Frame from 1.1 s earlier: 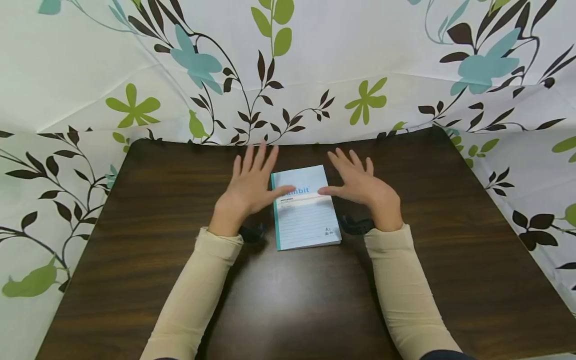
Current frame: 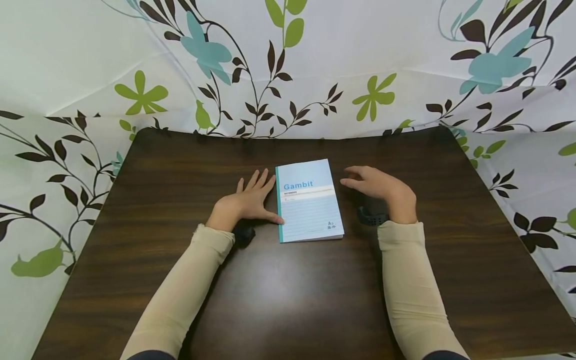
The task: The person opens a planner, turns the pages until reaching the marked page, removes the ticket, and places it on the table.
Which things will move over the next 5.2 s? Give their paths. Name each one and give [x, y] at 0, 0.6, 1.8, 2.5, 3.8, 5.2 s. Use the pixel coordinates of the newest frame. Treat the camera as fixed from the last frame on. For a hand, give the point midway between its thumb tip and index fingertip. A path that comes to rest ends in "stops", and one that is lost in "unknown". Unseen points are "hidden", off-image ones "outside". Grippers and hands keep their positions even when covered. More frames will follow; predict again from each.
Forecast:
light blue notebook planner: [309, 201] [308, 200] [306, 199] [293, 206] [276, 212] [274, 210]
left hand: [275, 197] [275, 198] [274, 204] [252, 177] [227, 193] unknown
right hand: [342, 175] [333, 191] [320, 185] [270, 190] [312, 187] [305, 162]

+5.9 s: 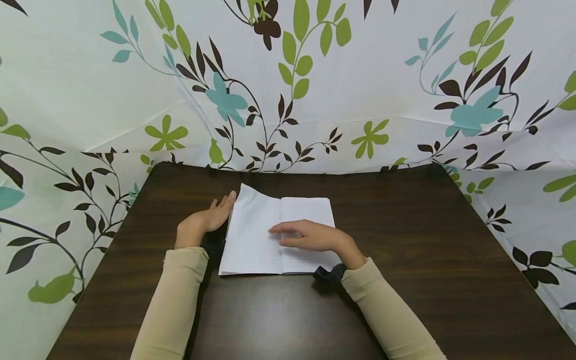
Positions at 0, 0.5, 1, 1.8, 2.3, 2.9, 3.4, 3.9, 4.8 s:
left hand: [229, 194] [231, 215] [228, 218] unknown
right hand: [271, 240] [293, 219] [317, 217] [318, 216] [321, 212] [321, 206] [322, 205] [316, 202] [316, 197]

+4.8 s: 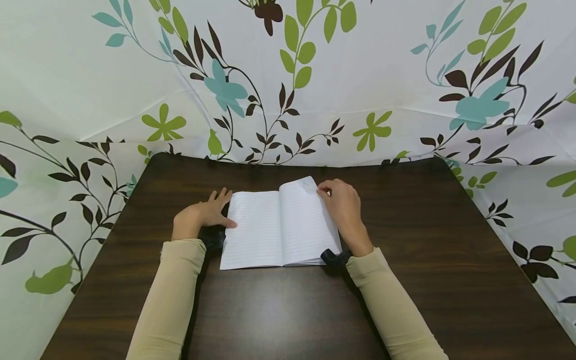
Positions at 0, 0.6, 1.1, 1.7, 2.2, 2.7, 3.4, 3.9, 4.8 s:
right hand: [317, 190] [315, 194] [309, 186] [277, 204] [260, 230] [310, 203] [322, 211] [322, 214] [327, 203]

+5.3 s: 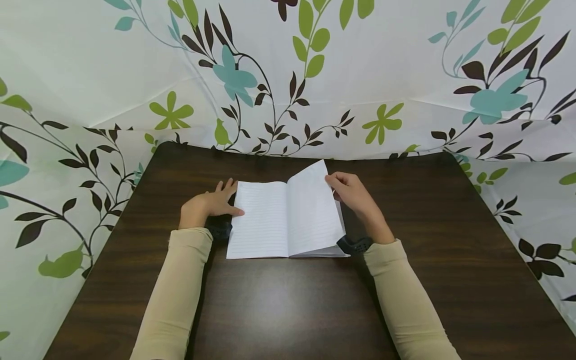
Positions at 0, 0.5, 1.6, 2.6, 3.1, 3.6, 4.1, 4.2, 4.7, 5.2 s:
yellow-green paper ticket: hidden [326, 218] [326, 218] [326, 218] [326, 218] [326, 214] [328, 214] [329, 212] [331, 206] [350, 201]
right hand: [327, 184] [316, 179] [295, 186] [281, 211] [329, 192] [330, 208] [332, 211] [332, 209] [337, 200] [360, 192]

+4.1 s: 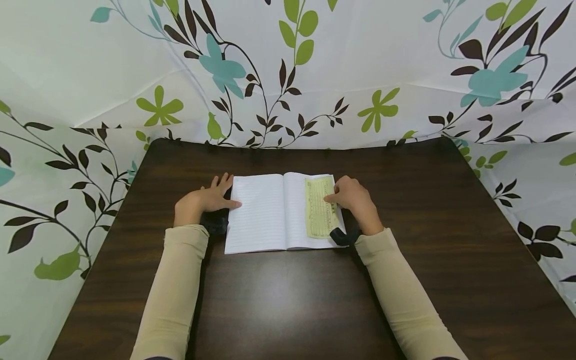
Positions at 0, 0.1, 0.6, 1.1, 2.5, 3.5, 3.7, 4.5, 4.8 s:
yellow-green paper ticket: [321, 207] [323, 205] [325, 198] [344, 193] [380, 202] stops
right hand: [329, 203] [329, 201] [333, 191] [357, 183] [390, 190] [393, 188] [393, 180] [316, 203] [321, 203]

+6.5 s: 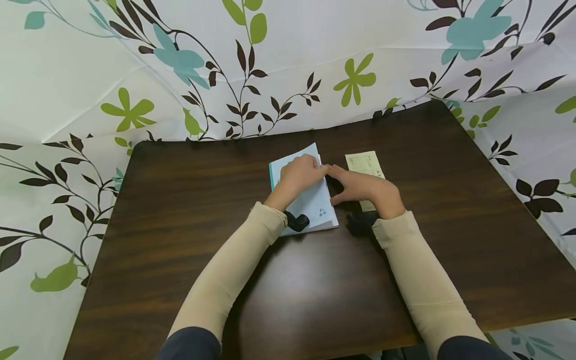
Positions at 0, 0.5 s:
left hand: [316, 171] [320, 185]
right hand: [325, 183] [340, 167]

